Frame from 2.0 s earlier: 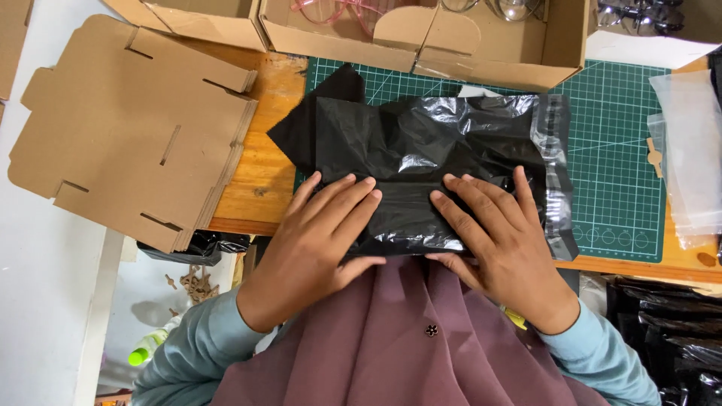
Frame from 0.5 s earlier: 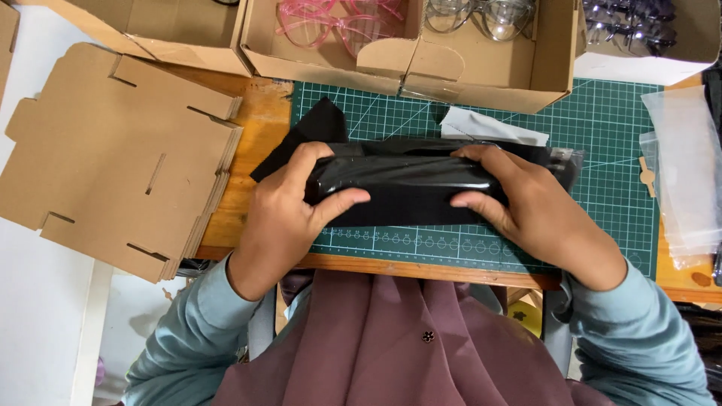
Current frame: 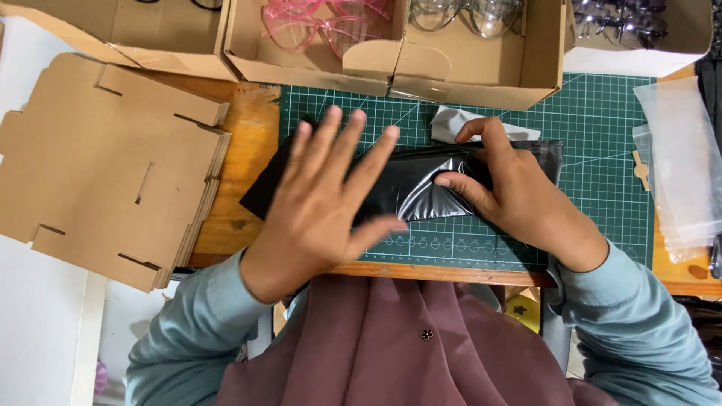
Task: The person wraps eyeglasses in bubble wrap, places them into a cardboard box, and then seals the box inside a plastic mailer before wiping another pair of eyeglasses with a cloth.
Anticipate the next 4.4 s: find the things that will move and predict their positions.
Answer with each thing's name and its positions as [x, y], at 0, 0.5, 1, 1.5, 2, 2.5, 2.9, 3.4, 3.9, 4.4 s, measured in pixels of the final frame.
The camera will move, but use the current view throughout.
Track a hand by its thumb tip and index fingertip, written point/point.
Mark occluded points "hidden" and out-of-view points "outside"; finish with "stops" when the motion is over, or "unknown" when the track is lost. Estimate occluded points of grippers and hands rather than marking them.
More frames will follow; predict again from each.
black plastic mailer package: [423, 184] [441, 184] [449, 206] [516, 217] [612, 224] outside outside outside outside hidden
left hand: [407, 228]/[389, 136] [399, 231]/[390, 133] [419, 260]/[395, 148] [458, 268]/[469, 162] [534, 278]/[554, 183] [558, 350]/[632, 258] [540, 342]/[594, 301] [558, 343]/[598, 323] [561, 344]/[616, 327] [417, 239]/[458, 191]
right hand: [443, 181]/[464, 144] [574, 181]/[605, 81] [523, 187]/[516, 160] [607, 206]/[649, 154] [560, 270]/[700, 241] outside outside outside outside [650, 228]/[690, 202]

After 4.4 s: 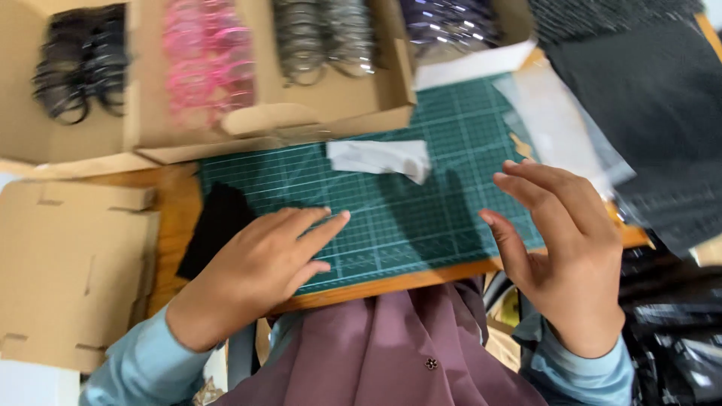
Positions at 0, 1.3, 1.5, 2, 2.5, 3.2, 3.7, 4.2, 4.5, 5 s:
pink eyeglasses: [217, 108] [190, 93] [135, 68] [348, 154] [355, 152] [345, 163] [341, 143] [342, 138] [324, 132] [351, 178]
left hand: [326, 268]/[344, 218] [290, 185]/[284, 166] [269, 175]/[261, 146] [336, 206]/[319, 154] [311, 158]/[317, 147] [311, 166]/[319, 161] [263, 164]/[281, 162] [280, 181]/[294, 174] [240, 172]/[252, 170] [264, 159]/[227, 117]
right hand: [486, 210]/[500, 182] [189, 106]/[220, 87] [149, 69]/[170, 73] [333, 163]/[331, 155] [391, 130]/[376, 98] [385, 153]/[371, 145] [389, 140]/[379, 134] [394, 129]/[368, 140] [419, 138]/[418, 149] [424, 117]/[416, 97]

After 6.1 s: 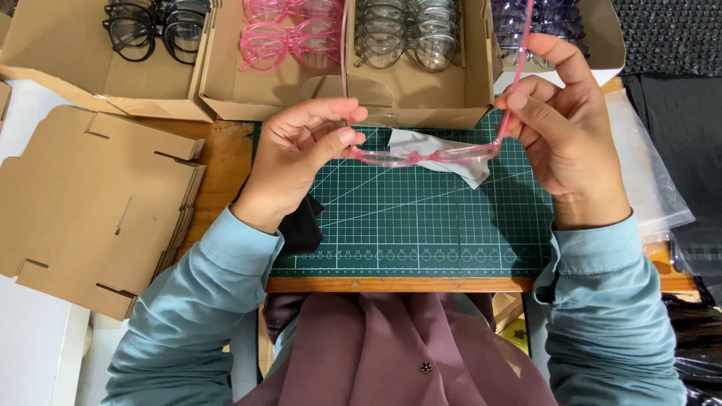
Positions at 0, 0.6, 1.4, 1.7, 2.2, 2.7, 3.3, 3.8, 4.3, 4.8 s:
pink eyeglasses: [417, 158] [409, 126] [396, 105] [387, 112] [413, 122] [397, 177] [429, 155] [417, 172] [361, 203] [382, 209]
left hand: [351, 135]/[354, 108] [344, 124]/[344, 118] [388, 173]/[391, 171] [403, 194]/[413, 195] [334, 145]/[363, 97] [303, 117]/[345, 89] [329, 134]/[341, 99] [332, 131]/[343, 111] [337, 130]/[330, 99] [365, 149]/[369, 136]
right hand: [512, 98]/[527, 45] [499, 102]/[507, 81] [415, 209]/[442, 162] [414, 205]/[407, 194] [552, 155]/[544, 159] [535, 111]/[507, 80] [509, 106]/[501, 89] [526, 103]/[531, 79] [442, 144]/[450, 134] [445, 147]/[447, 152]

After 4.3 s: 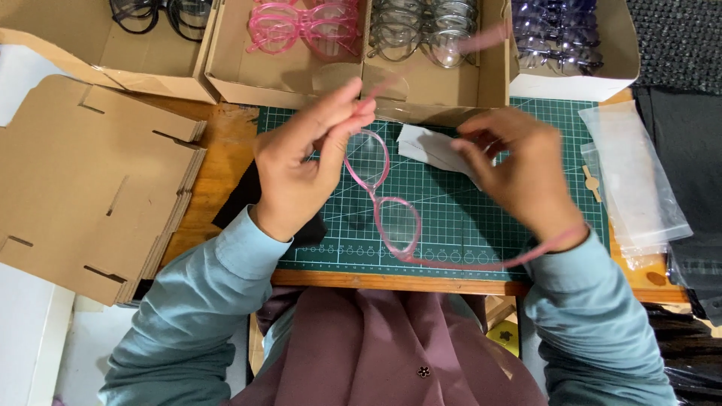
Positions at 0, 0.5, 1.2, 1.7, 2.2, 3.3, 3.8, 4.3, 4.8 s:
pink eyeglasses: [375, 197] [395, 205] [390, 217] [391, 218] [392, 228] [472, 133] [481, 133] [500, 128] [506, 123]
light grey cleaning cloth: [434, 149] [444, 153] [437, 173] [432, 181] [411, 192] [485, 110] [497, 109] [525, 99] [542, 99]
left hand: [354, 120]/[352, 87] [381, 142]/[387, 129] [383, 150]/[385, 135] [385, 150]/[388, 141] [387, 151]/[390, 143] outside outside/[500, 375] [469, 356]/[501, 279] [457, 197]/[473, 178]
right hand: [455, 143]/[465, 133] [459, 146]/[460, 151] [476, 124]/[468, 137] [434, 167]/[448, 160] [460, 150]/[444, 175] [502, 106]/[550, 88] [508, 110]/[568, 78] [545, 96]/[587, 76] [552, 99]/[593, 81]

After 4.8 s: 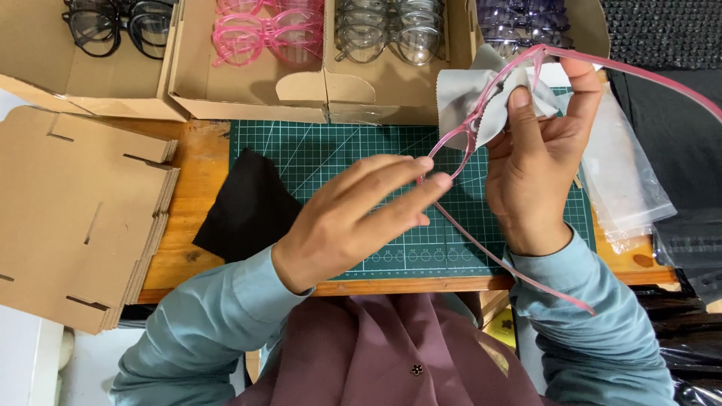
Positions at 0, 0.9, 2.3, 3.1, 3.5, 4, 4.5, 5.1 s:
pink eyeglasses: [474, 120] [463, 132] [455, 123] [451, 124] [455, 116] [449, 125] [454, 119] [457, 115]
light grey cleaning cloth: [491, 99] [512, 103] [482, 118] [477, 119] [460, 120] [467, 145] [463, 121] [412, 139]
left hand: [428, 200]/[437, 182] [407, 186]/[411, 187] [386, 181]/[394, 175] [379, 179]/[388, 174] [385, 182]/[393, 177] [385, 185]/[392, 179] [393, 186]/[397, 184] [412, 191]/[414, 191]
right hand: [517, 92]/[556, 71] [539, 77]/[646, 16] [484, 100]/[584, 7] [480, 99]/[582, 6] [471, 112]/[504, 35] [460, 120]/[458, 75] [479, 114]/[479, 64] [422, 163]/[478, 43]

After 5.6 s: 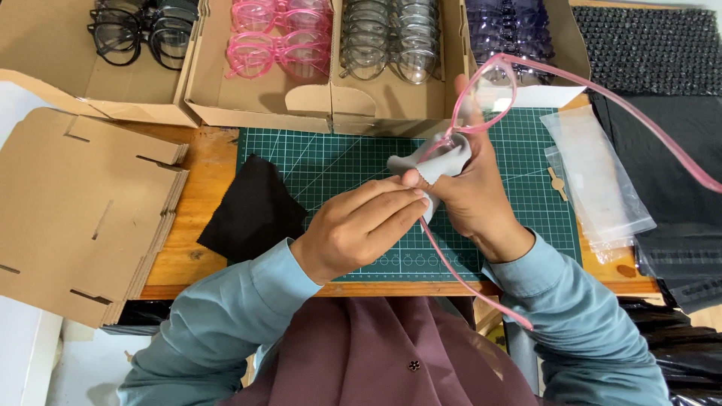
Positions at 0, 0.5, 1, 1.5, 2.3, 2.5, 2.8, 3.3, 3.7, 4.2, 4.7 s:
pink eyeglasses: [451, 132] [420, 112] [438, 123] [445, 121] [456, 124] [455, 123] [446, 118] [427, 107] [449, 141] [427, 152] [430, 151]
light grey cleaning cloth: [434, 164] [419, 153] [426, 159] [425, 155] [434, 156] [440, 154] [432, 152] [556, 73] [536, 87] [591, 87] [493, 99]
left hand: [421, 197]/[425, 199] [401, 185]/[408, 183] [416, 196]/[416, 198] [413, 192]/[415, 193] [409, 197]/[416, 194] [409, 195]/[417, 195] [404, 191]/[412, 187] [390, 175]/[393, 172] [395, 189]/[404, 186] [379, 195]/[395, 178] [381, 199]/[387, 183]
right hand: [407, 173]/[463, 76] [459, 177]/[465, 68] [418, 167]/[478, 62] [413, 174]/[468, 73] [417, 159]/[514, 73] [423, 152]/[531, 63] [412, 159]/[529, 65] [558, 102]/[642, 43] [529, 91]/[596, 45] [604, 80]/[690, 57] [493, 104]/[523, 88]

